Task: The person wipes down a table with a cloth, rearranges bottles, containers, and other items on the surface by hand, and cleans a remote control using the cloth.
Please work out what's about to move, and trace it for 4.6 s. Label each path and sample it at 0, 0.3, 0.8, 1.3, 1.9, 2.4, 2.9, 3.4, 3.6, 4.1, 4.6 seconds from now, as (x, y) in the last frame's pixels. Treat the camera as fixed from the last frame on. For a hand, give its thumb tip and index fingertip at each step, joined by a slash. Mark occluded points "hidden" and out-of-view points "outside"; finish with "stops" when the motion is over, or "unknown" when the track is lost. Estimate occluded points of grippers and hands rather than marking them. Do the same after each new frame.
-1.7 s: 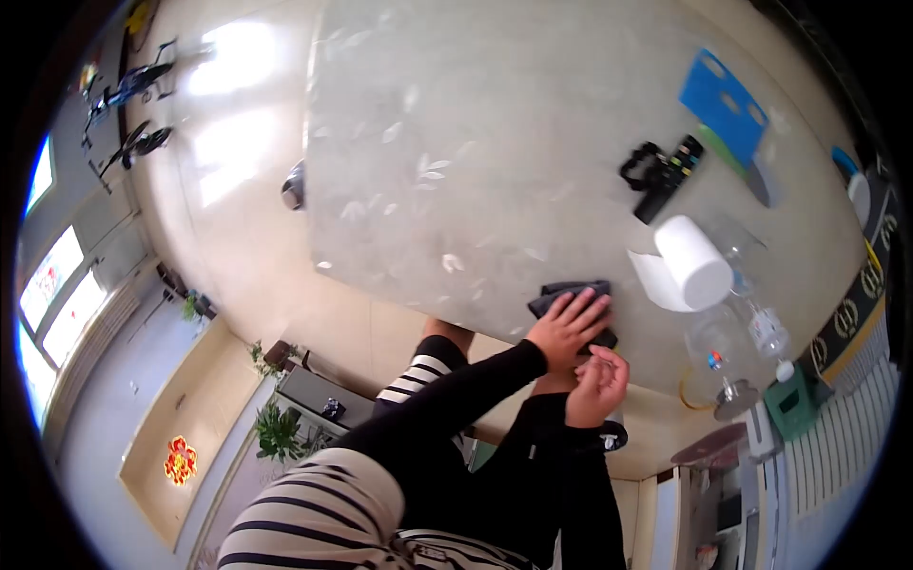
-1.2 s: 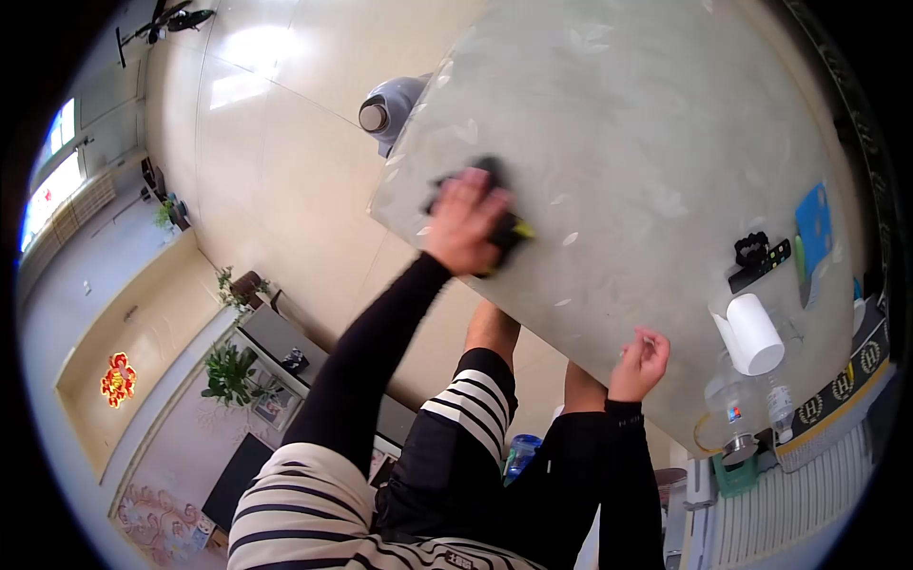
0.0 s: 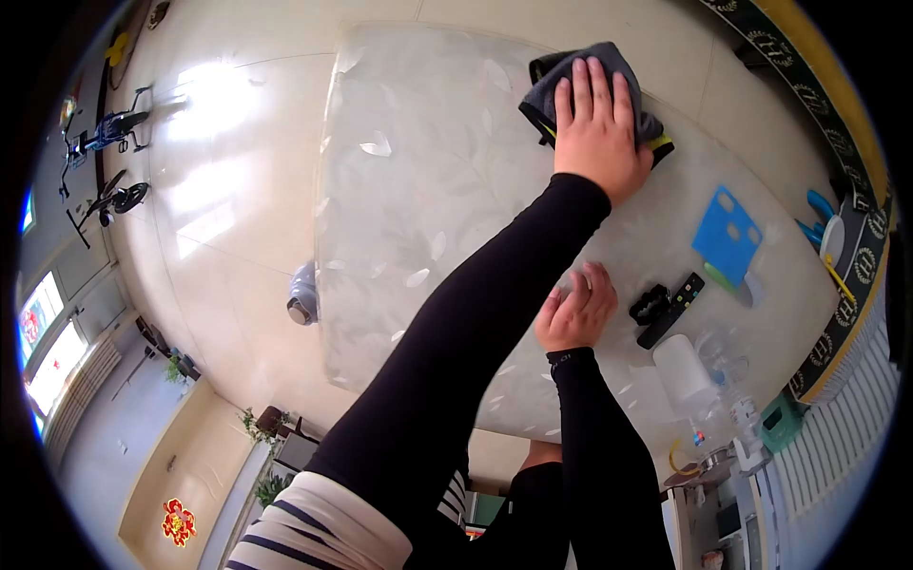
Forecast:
gray and yellow cloth: (593, 103) (348, 149) (551, 164) (560, 230) (434, 38) (366, 341) (627, 167) (347, 114) (340, 257) (526, 380) (359, 372)
left hand: (641, 145)/(621, 80) (366, 160)/(346, 116) (567, 203)/(586, 164) (568, 272)/(586, 231) (470, 65)/(471, 27) (388, 362)/(374, 328) (640, 214)/(658, 180) (343, 151)/(362, 101) (353, 296)/(352, 249) (537, 407)/(543, 380) (381, 395)/(367, 377)

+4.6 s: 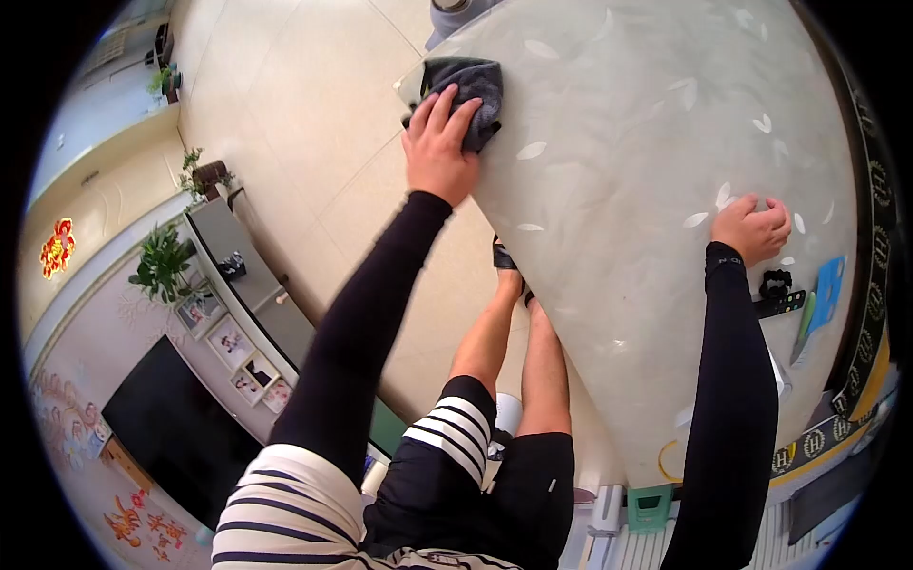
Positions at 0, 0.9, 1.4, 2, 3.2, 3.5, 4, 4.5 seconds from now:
gray and yellow cloth: (456, 100) (524, 129) (752, 139) (635, 295) (617, 425) (620, 404) stops
clear jug with metal lid and yellow strap: (699, 461) (699, 461) (699, 461) (699, 461) (699, 461) (699, 461) (699, 461) (679, 477)
left hand: (458, 145)/(476, 105) (518, 139)/(533, 105) (777, 164)/(777, 140) (620, 334)/(643, 330) (608, 439)/(634, 422) (650, 451)/(674, 425) (649, 483)/(667, 456) (638, 481)/(627, 473)
right hand: (755, 196)/(770, 200) (735, 196)/(759, 200) (592, 411)/(610, 407) (604, 397)/(625, 390) (586, 455)/(594, 446) (629, 447)/(637, 425) (639, 510)/(645, 490) (647, 515)/(653, 486)

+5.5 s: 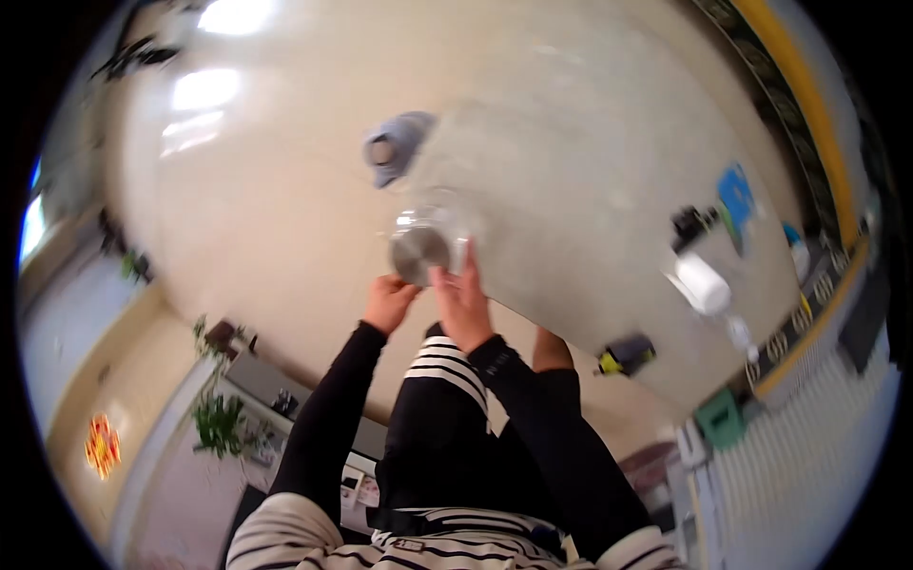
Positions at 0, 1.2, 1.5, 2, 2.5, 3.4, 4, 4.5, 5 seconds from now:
small clear plastic cup: hidden (691, 324) (644, 335) (505, 254) (500, 197) (490, 185) stops
clear drinking glass: (730, 287) (730, 287) (730, 287) (730, 287) (730, 287) (720, 278) (673, 163) (526, 137) (510, 146)
left hand: (414, 287)/(418, 287) (688, 337)/(704, 315) (635, 341)/(656, 310) (494, 265)/(510, 228) (493, 202)/(485, 174) (729, 289)/(740, 270) (671, 193)/(694, 147) (530, 163)/(527, 111) (630, 213)/(655, 167)
right hand: (435, 272)/(472, 239) (681, 327)/(696, 313) (642, 343)/(658, 320) (509, 276)/(524, 242) (519, 222)/(517, 182) (678, 350)/(680, 342) (626, 306)/(629, 293) (538, 260)/(540, 247) (613, 293)/(618, 282)

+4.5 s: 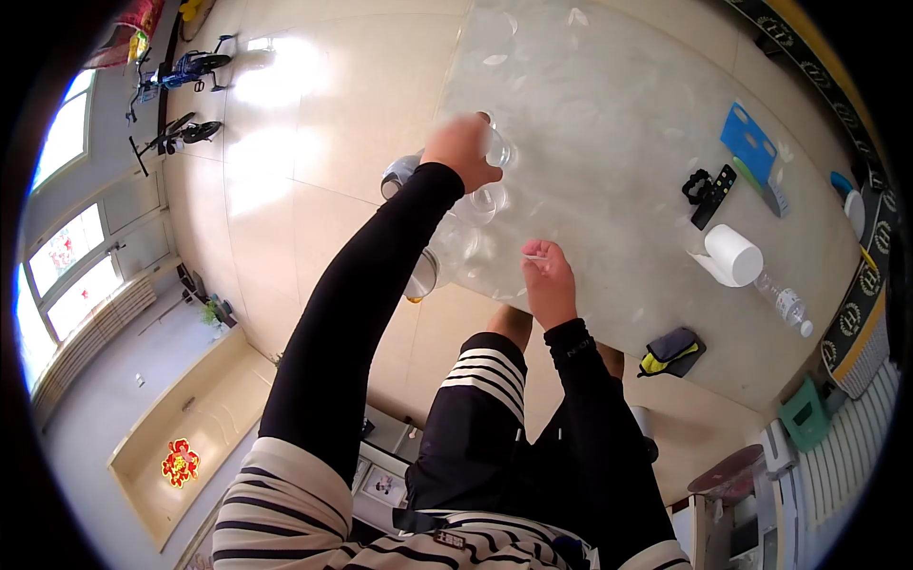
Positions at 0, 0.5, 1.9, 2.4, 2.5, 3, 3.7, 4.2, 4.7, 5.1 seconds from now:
blue plastic sheet with holes: (749, 141) (749, 141) (749, 141) (749, 141) (749, 141) (749, 141) (749, 141) (735, 136) (528, 20) (537, 21)
small water bottle with white cap: (786, 304) (786, 304) (786, 304) (747, 310) (704, 299) (485, 261) (474, 257) stops
left hand: (494, 171)/(481, 125) (604, 193)/(611, 136) (549, 100)/(533, 30) (720, 337)/(754, 281) (696, 352)/(722, 298) (492, 283)/(483, 252) (673, 231)/(675, 203) (703, 125)/(690, 119) (501, 20)/(495, 23) (579, 39)/(564, 19)
right hand: (524, 261)/(528, 248) (625, 284)/(632, 272) (745, 311)/(759, 329) (728, 304)/(759, 293) (680, 313)/(711, 285) (490, 278)/(497, 244) (694, 292)/(710, 287) (707, 298)/(719, 295) (667, 282)/(683, 273) (662, 268)/(678, 263)

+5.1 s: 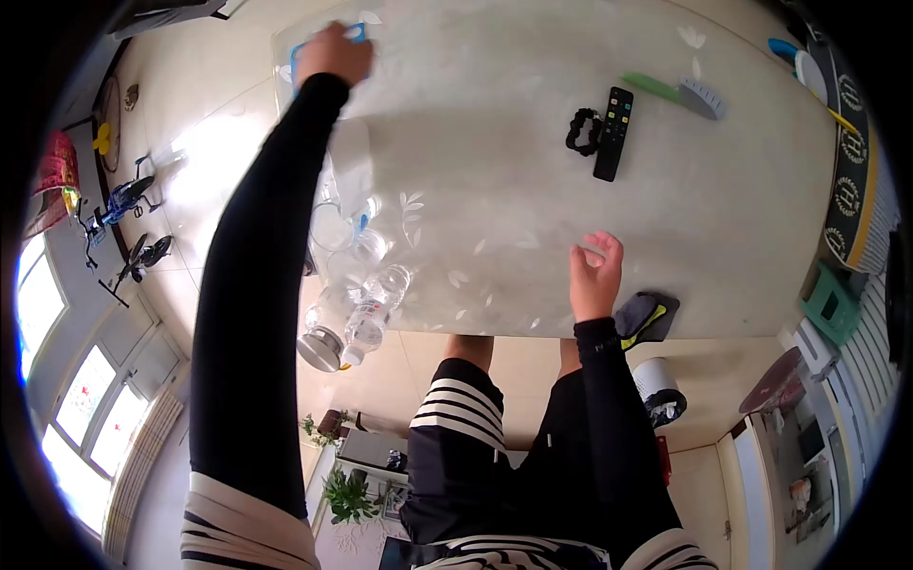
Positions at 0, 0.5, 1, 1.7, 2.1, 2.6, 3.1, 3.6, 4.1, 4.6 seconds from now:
gray and yellow cloth: (646, 319) (646, 319) (646, 319) (652, 314) (650, 321) hidden outside outside outside outside
black wristband: (583, 131) (559, 136) (497, 120) (385, 110) stops
black remote control: (613, 134) (615, 129) (620, 145) (735, 313) (773, 360) hidden outside outside outside outside
left hand: (367, 47)/(348, 34) (542, 128)/(539, 116) (492, 126)/(482, 107) (637, 344)/(658, 330) (657, 354)/(657, 330) unknown
right hand: (575, 247)/(597, 232) (602, 160)/(632, 150) (598, 176)/(613, 180) (741, 329)/(722, 309) (800, 380)/(758, 325) unknown

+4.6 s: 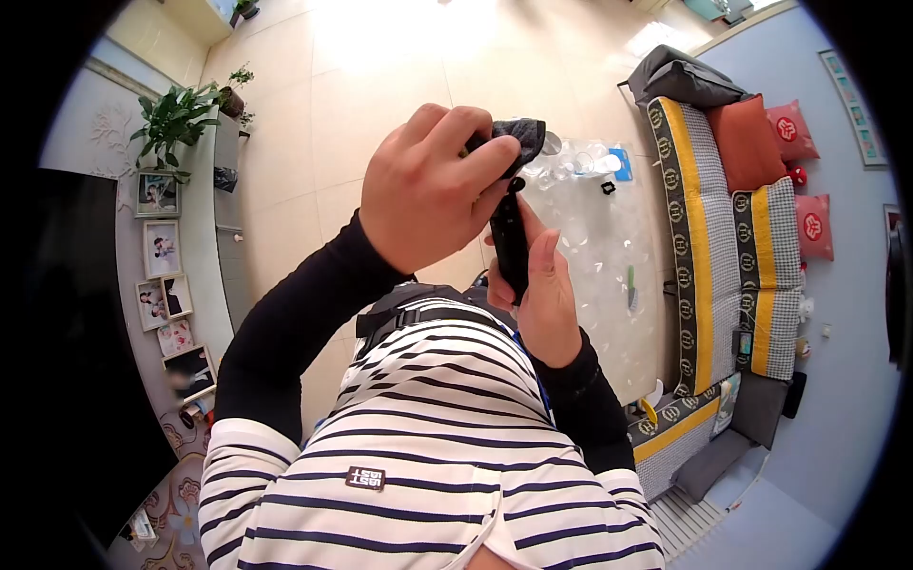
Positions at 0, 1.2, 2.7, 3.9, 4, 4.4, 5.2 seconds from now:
gray and yellow cloth: (506, 147) (459, 124) (327, 99) (355, 196) (349, 182) (381, 156) (527, 201)
black remote control: (509, 228) (495, 207) (464, 247) (435, 252) (435, 247) (454, 248) (583, 222)
left hand: (493, 167)/(504, 149) (470, 171)/(474, 149) (337, 70)/(328, 61) (366, 226)/(393, 190) (362, 194)/(377, 165) (389, 171)/(393, 150) (505, 205)/(499, 200)
right hand: (573, 227)/(500, 194) (549, 199)/(477, 184) (506, 252)/(442, 225) (442, 302)/(423, 250) (446, 302)/(422, 254) (462, 295)/(454, 242) (575, 220)/(573, 223)

